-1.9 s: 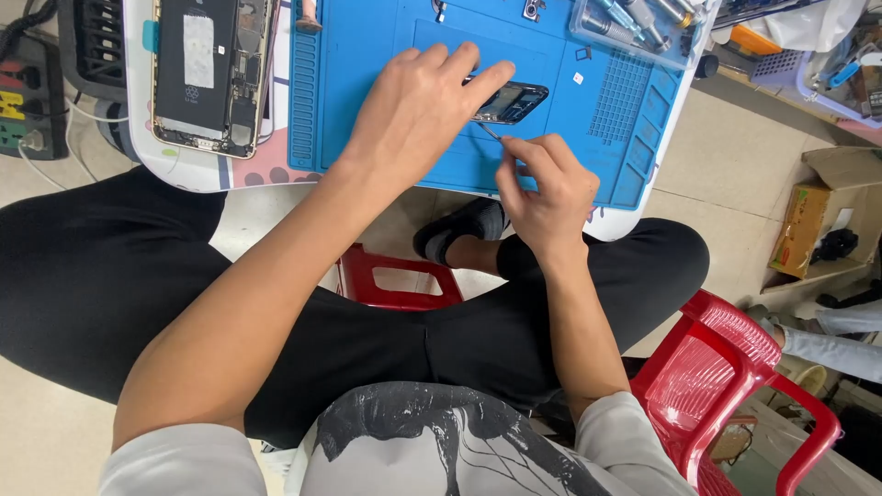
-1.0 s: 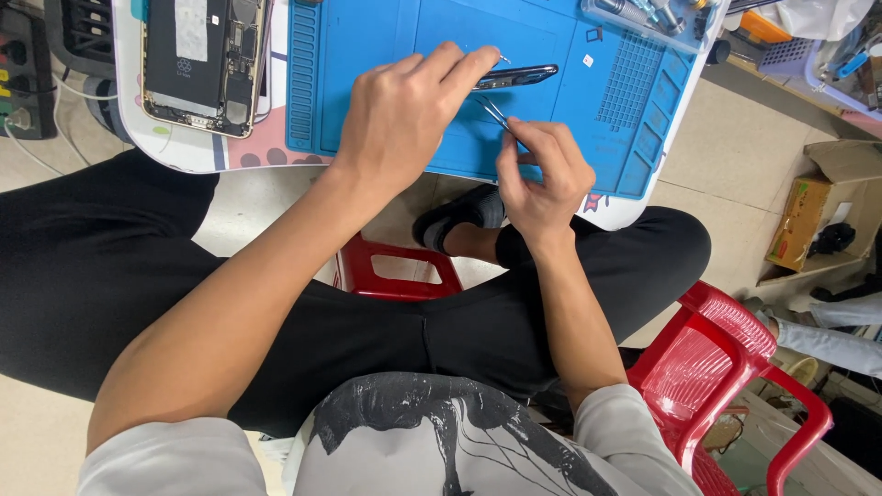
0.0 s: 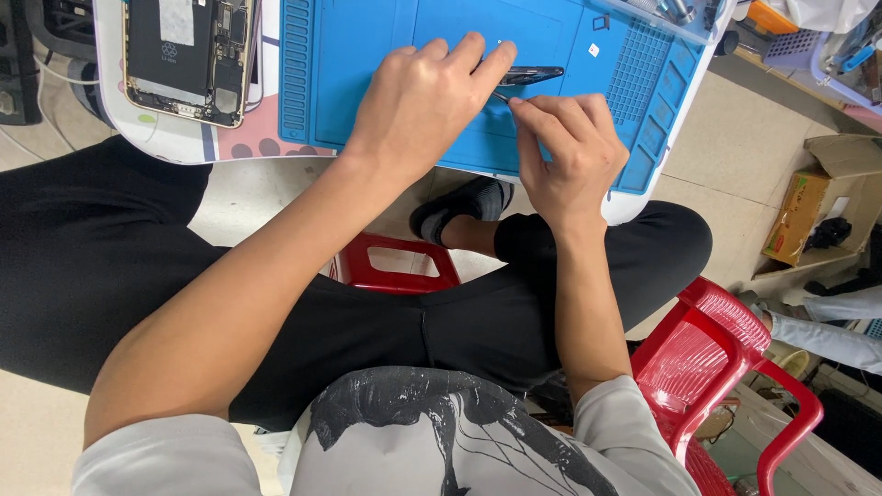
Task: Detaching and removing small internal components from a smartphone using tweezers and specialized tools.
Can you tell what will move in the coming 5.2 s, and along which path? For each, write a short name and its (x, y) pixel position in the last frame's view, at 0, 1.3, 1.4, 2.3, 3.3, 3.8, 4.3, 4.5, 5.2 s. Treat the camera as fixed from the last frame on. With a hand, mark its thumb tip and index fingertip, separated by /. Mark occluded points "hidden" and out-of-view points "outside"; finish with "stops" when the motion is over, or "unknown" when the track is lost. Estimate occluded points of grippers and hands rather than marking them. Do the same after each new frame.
curved metal tweezers: (520, 106) (520, 95) (521, 94) (519, 95) (558, 124) (527, 120) stops
left hand: (436, 60)/(485, 56) (439, 54)/(482, 56) (437, 58)/(479, 56) (437, 58)/(477, 59) (453, 65)/(502, 36) (454, 55)/(502, 36) (448, 57)/(505, 23) (451, 64)/(502, 30) (466, 51)/(496, 40)
right hand: (527, 100)/(514, 106) (535, 89)/(515, 96) (533, 90)/(515, 96) (532, 87)/(514, 92) (557, 123)/(550, 118) (528, 119)/(522, 114) stops

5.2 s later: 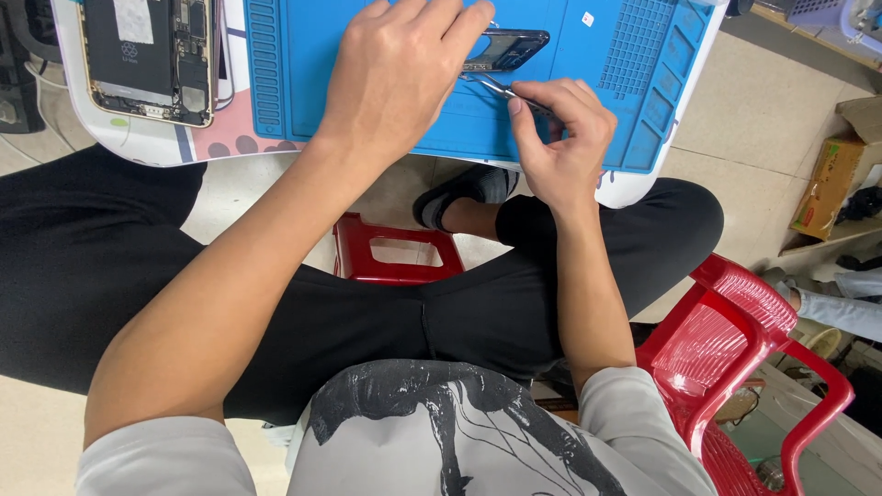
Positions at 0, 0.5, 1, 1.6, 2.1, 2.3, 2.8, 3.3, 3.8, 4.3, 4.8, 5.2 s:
curved metal tweezers: (518, 98) (515, 95) (522, 87) (523, 104) (514, 99) (518, 96) (514, 96) (518, 94) (521, 94) (521, 94) (568, 94) (627, 96)
left hand: (444, 27)/(474, 12) (448, 43)/(478, 7) (446, 32)/(476, 8) (442, 21)/(474, 11) (444, 20)/(474, 8) (444, 21)/(474, 6) (442, 27)/(472, 4) (443, 31)/(472, 5) (454, 38)/(477, 9) (471, 55)/(478, 2) stops
right hand: (518, 96)/(511, 94) (515, 94)/(505, 95) (522, 87)/(512, 85) (516, 98)/(509, 94) (513, 91)/(508, 95) (521, 89)/(512, 92) (516, 91)/(504, 94) (520, 92)/(508, 91) (521, 91)/(510, 92) (524, 88)/(511, 91) (567, 93)/(574, 74) (669, 134)/(628, 63)

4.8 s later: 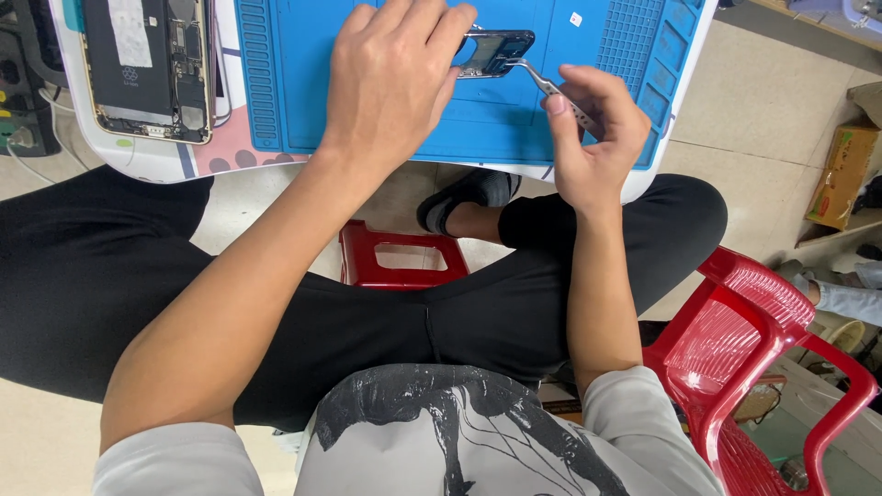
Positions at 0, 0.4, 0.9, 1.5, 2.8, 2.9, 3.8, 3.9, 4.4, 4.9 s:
curved metal tweezers: (557, 95) (617, 94) (566, 95) (531, 123) (528, 87) (525, 88) stops
left hand: (460, 63)/(463, 12) (456, 63)/(464, 14) (444, 52)/(470, 4) (434, 51)/(468, 0) (434, 48)/outside (427, 36)/outside (422, 34)/outside stops
right hand: (556, 94)/(562, 75) (660, 130)/(617, 61) (546, 92)/(545, 84) (516, 109)/(509, 116) (509, 81)/(495, 84) (504, 81)/(491, 84) (498, 80)/(485, 94) (496, 81)/(483, 109) stops

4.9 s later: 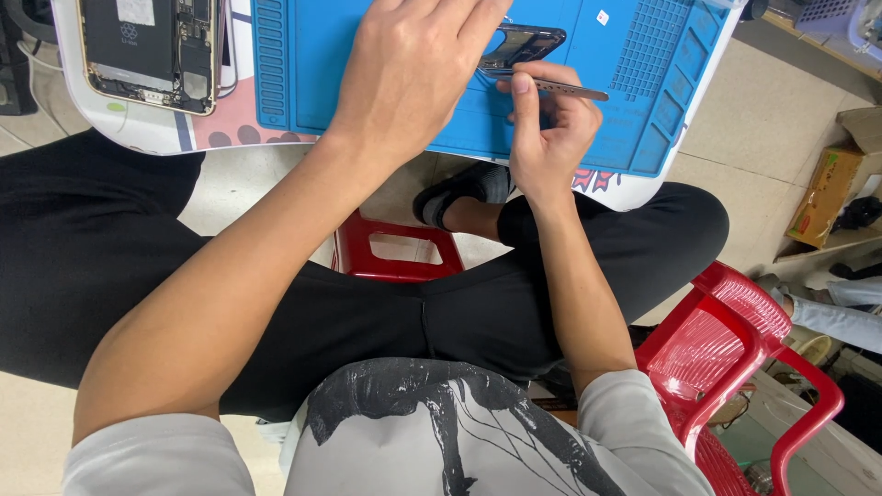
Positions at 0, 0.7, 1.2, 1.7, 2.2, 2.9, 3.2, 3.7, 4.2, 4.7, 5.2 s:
dark phone housing frame: (489, 44) (490, 45) (490, 45) (487, 49) (480, 47) (483, 45) (487, 49) (487, 46) (486, 45) (482, 45) (475, 55)
curved metal tweezers: (546, 84) (536, 88) (533, 90) (520, 98) (511, 80) (527, 81) (551, 88) (545, 84) (542, 82) stops
left hand: (444, 17)/outside (447, 16)/outside (426, 24)/outside (456, 16)/outside (445, 19)/(485, 5) (439, 22)/outside (450, 17)/outside (458, 19)/outside (463, 25)/outside (467, 28)/(468, 56) (476, 53)/(457, 72)
right hand: (523, 76)/(506, 99) (515, 78)/(504, 78) (514, 80)/(505, 76) (500, 84)/(490, 81) (489, 71)/(484, 68) (504, 75)/(493, 74) (526, 81)/(511, 86) (519, 77)/(506, 77) stops

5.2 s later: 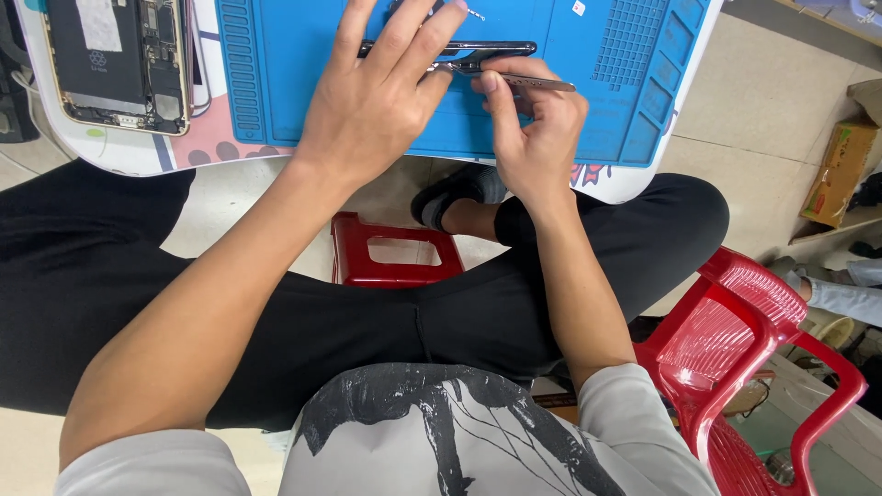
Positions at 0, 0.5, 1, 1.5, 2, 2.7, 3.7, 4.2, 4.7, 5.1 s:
curved metal tweezers: (513, 79) (517, 78) (521, 87) (549, 108) (597, 110) (546, 91) (527, 108) stops
gray precision screwdriver: hidden hidden hidden hidden hidden hidden hidden outside (494, 55) (486, 59)
right hand: (492, 73)/(480, 82) (492, 76)/(478, 85) (500, 83)/(490, 79) (515, 103)/(510, 96) (557, 99)/(555, 87) (552, 89)/(533, 74) unknown

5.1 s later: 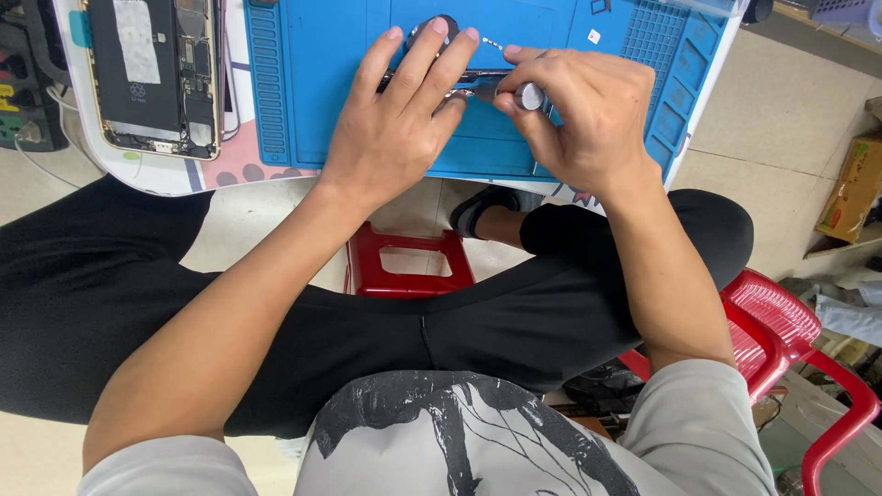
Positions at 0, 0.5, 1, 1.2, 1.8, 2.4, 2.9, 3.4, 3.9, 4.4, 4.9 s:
gray precision screwdriver: (502, 94) (504, 94) (504, 93) (505, 92) (496, 97) (496, 97) (520, 99) (511, 104) (545, 134) (542, 161) (538, 158)
left hand: (469, 87)/(452, 95) (468, 85)/(452, 95) (470, 85)/(449, 96) (468, 84)/(452, 91) (462, 78)/(450, 80) (462, 78)/(448, 85) (461, 80)/(444, 95) (467, 93)/(447, 101) (478, 106)/(466, 100) (479, 101)/(461, 101) (477, 99)/(458, 94)
right hand: (498, 89)/(511, 89) (500, 87)/(513, 89) (502, 89)/(515, 89) (503, 87)/(514, 89) (492, 91)/(504, 93) (493, 90)/(505, 90) (525, 89)/(530, 97) (518, 90)/(523, 100) (544, 125)/(549, 134) (547, 158)/(546, 149) (544, 155)/(543, 146)

